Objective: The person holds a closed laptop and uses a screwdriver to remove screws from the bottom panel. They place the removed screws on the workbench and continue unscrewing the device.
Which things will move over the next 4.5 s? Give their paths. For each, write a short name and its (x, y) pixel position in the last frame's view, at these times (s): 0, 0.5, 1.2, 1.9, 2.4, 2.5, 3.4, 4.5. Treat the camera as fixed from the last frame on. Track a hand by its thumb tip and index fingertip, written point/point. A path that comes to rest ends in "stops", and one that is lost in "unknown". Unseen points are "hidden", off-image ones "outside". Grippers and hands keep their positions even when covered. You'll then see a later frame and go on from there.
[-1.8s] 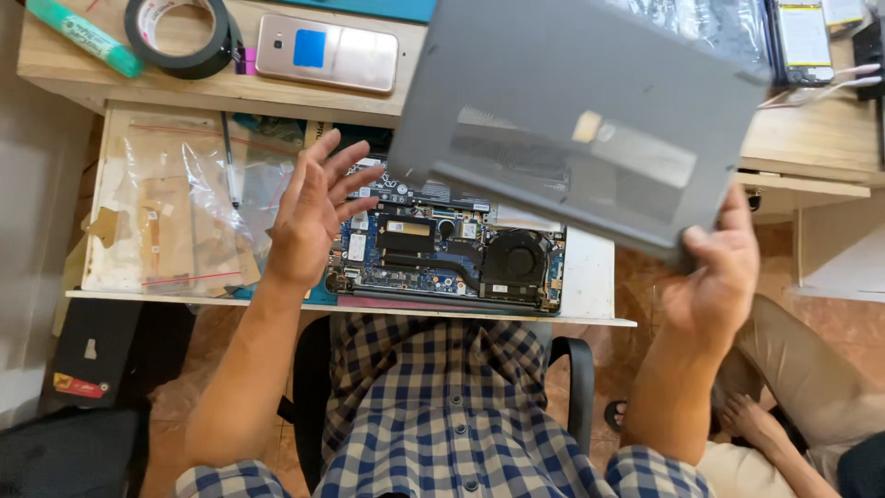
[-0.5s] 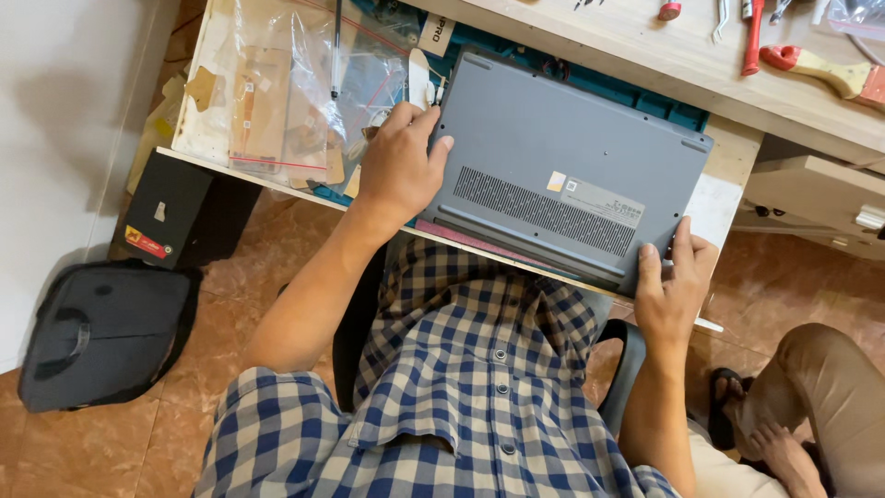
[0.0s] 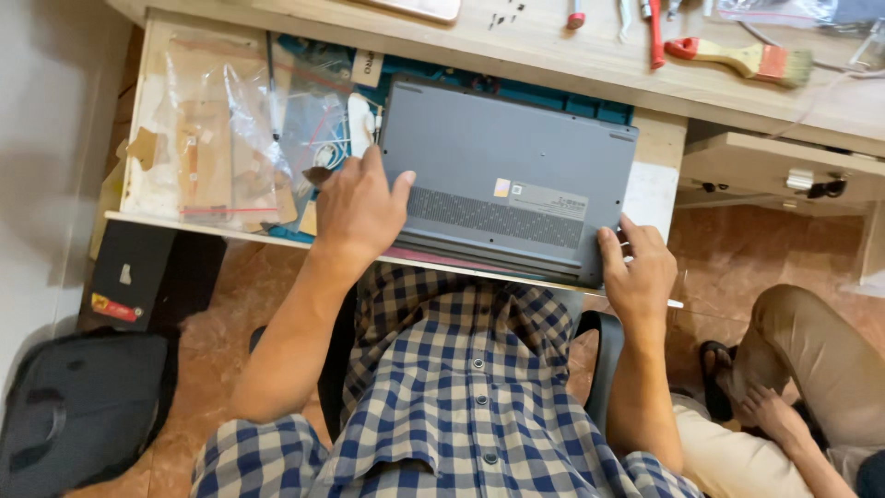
gray laptop bottom cover: (505, 180) (503, 185) (509, 189) (518, 191) (519, 188) (519, 188) (517, 188) (535, 163)
gray laptop: (505, 184) (509, 185) (511, 190) (519, 196) (530, 192) (528, 192) (523, 193) (544, 166)
left hand: (414, 178)/(376, 157) (383, 146)/(372, 176) (391, 176)/(389, 186) (422, 227)/(402, 188) (419, 216)/(402, 178) (418, 216)/(402, 176) (416, 215)/(404, 177) (429, 179)/(400, 153)
right hand: (602, 230)/(620, 214) (632, 209)/(619, 211) (638, 210)/(630, 212) (645, 215)/(637, 213) (678, 241)/(654, 204) (642, 263)/(706, 204) (673, 189)/(653, 215) (649, 204)/(669, 183)

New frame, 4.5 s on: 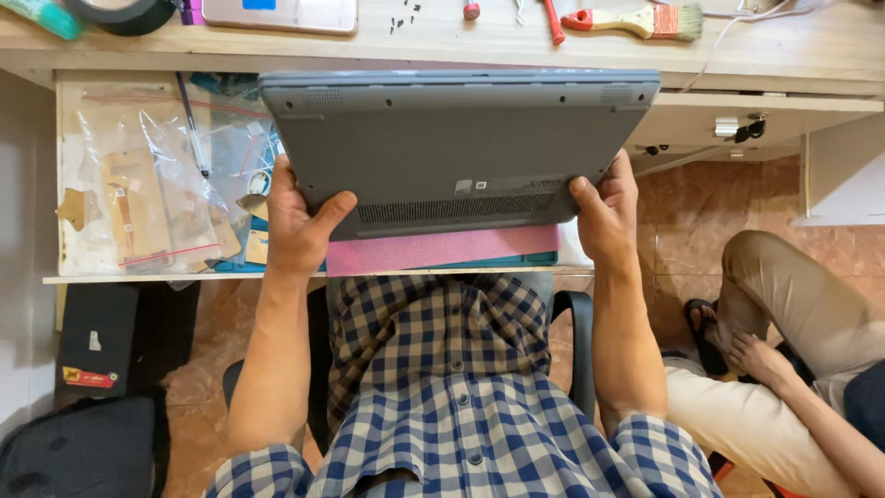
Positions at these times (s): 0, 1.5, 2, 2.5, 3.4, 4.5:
gray laptop bottom cover: (456, 155) (445, 213) (463, 201) (468, 156) (463, 77) (462, 223)
gray laptop: (456, 155) (445, 208) (464, 198) (468, 156) (463, 77) (462, 223)
left hand: (352, 187)/(319, 167) (467, 187)/(449, 184) (317, 181)/(338, 180) (336, 209)/(331, 179) (243, 116)/(308, 75) (341, 254)/(342, 214)
right hand: (576, 175)/(591, 152) (492, 193)/(498, 176) (642, 167)/(623, 155) (594, 161)/(593, 147) (604, 73)/(592, 39) (576, 218)/(579, 191)

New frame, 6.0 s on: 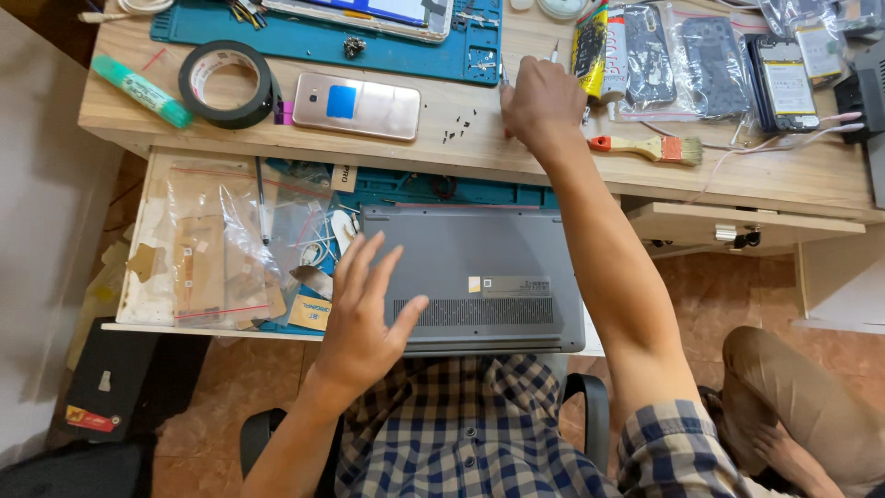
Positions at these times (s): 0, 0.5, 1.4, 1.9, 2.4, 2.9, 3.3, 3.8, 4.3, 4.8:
silver screwdriver with red cap: (503, 76) (545, 77) (463, 271) (404, 317) (398, 322) (423, 294) (421, 311) (376, 353) (369, 358) (355, 368)
tiny black screw: hidden hidden (397, 249) (366, 302) (369, 307) (387, 299) (384, 319) (368, 354) (367, 355) hidden
left hand: (422, 297)/(401, 248) (447, 138)/(444, 140) (392, 262)/(384, 261) (347, 318)/(344, 307) (351, 323)/(331, 283) (328, 318)/(346, 272) (329, 344)/(342, 363) (363, 353)/(376, 362) stops
right hand: (507, 86)/(527, 90) (552, 74)/(544, 70) (478, 277)/(479, 269) (413, 310)/(416, 302) (402, 316)/(405, 312) (427, 293)/(446, 269) (419, 310)/(438, 282) (384, 350)/(379, 329) (378, 355)/(370, 340) (360, 368)/(372, 361)

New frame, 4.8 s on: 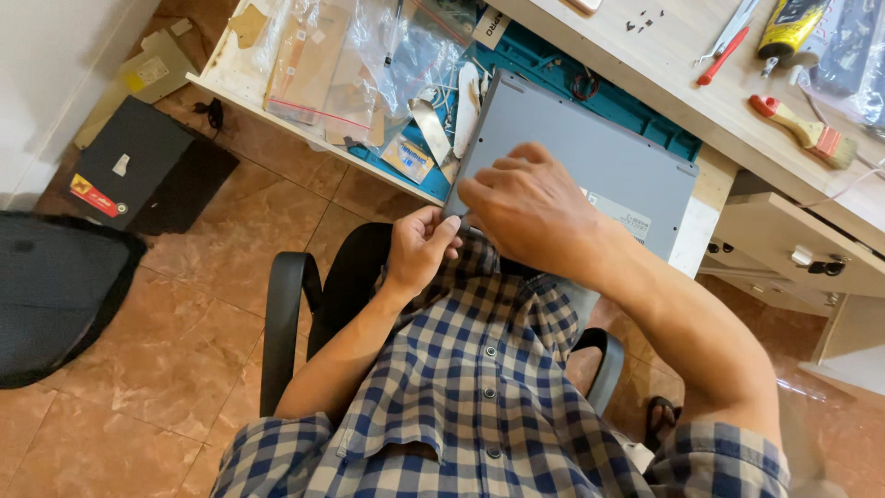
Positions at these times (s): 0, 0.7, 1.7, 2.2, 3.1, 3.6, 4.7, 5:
silver screwdriver with red cap: (473, 212) hidden hidden (628, 202) (664, 217) (661, 209) (642, 225) (653, 238)
tiny black screw: hidden hidden hidden hidden hidden (629, 172) (605, 208) (602, 225)
left hand: (455, 221)/(458, 234) (454, 222)/(459, 230) (454, 221)/(458, 232) (602, 67)/(605, 50) (645, 18)/(645, 23) (613, 175)/(596, 154) (573, 178)/(577, 167) (555, 263)/(559, 228)
right hand: (468, 218)/(483, 216) (468, 218)/(489, 203) (470, 218)/(485, 207) (615, 207)/(625, 197) (662, 220)/(665, 213) (655, 212)/(669, 202) (625, 227)/(640, 217) (644, 235)/(652, 228)

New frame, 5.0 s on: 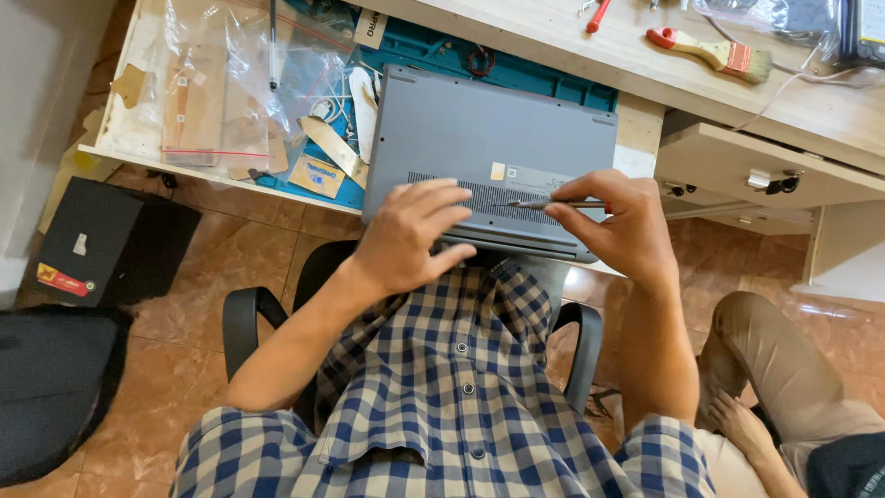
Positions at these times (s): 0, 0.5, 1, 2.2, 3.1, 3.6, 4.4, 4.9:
silver screwdriver with red cap: (556, 205) (529, 216) (506, 223) hidden (601, 196) (628, 226) (657, 240) (640, 257)
tiny black screw: (495, 205) (492, 223) (486, 226) hidden (490, 231) stops
tiny black screw: hidden hidden hidden hidden (532, 177) (567, 203) (613, 232) (606, 253)
left hand: (475, 251)/(471, 216) (468, 243)/(475, 229) (472, 248)/(477, 230) outside (528, 180)/(511, 153) (561, 203)/(546, 175) (549, 259)/(574, 235) (551, 257)/(564, 242)
right hand: (548, 204)/(552, 196) (525, 216)/(531, 212) (504, 227)/(509, 214) (495, 236)/(523, 219) (596, 203)/(599, 195) (618, 229)/(628, 220) (663, 237)/(667, 231) (642, 257)/(647, 253)

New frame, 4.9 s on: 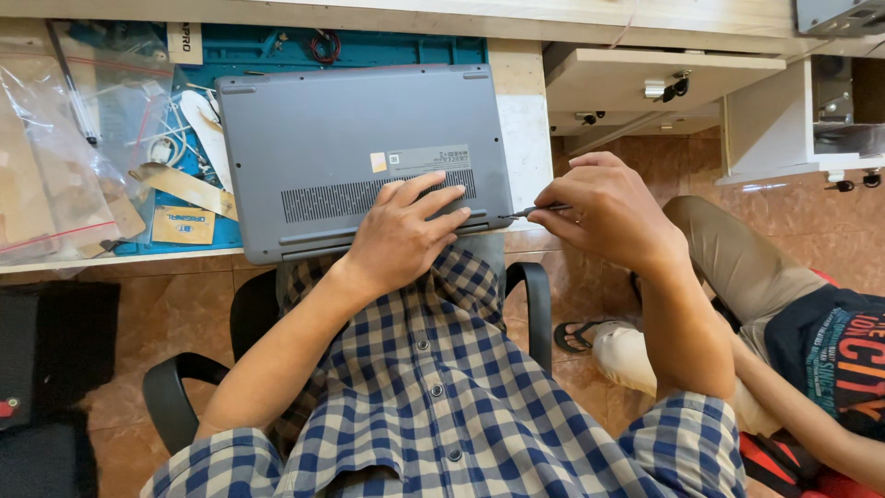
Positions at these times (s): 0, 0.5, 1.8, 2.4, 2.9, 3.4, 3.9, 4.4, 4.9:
silver screwdriver with red cap: (536, 210) (524, 215) (513, 221) (514, 222) (524, 218) (566, 173) (554, 173) (551, 174) (546, 153)
tiny black screw: hidden hidden hidden outside (406, 64) (484, 151) (490, 149) (490, 154) (485, 140)
left hand: (456, 233)/(464, 214) (454, 234)/(463, 215) outside outside (394, 66)/(410, 65) (479, 150)/(478, 105) (483, 148)/(479, 101) (485, 154)/(478, 108) (447, 149)/(442, 110)
right hand: (538, 209)/(542, 204) (520, 214)/(547, 211) (512, 244)/(505, 209) (510, 222)/(555, 220) (521, 236)/(516, 198) (549, 185)/(564, 170) (542, 177)/(554, 167) (536, 178)/(547, 170) (546, 160)/(551, 142)

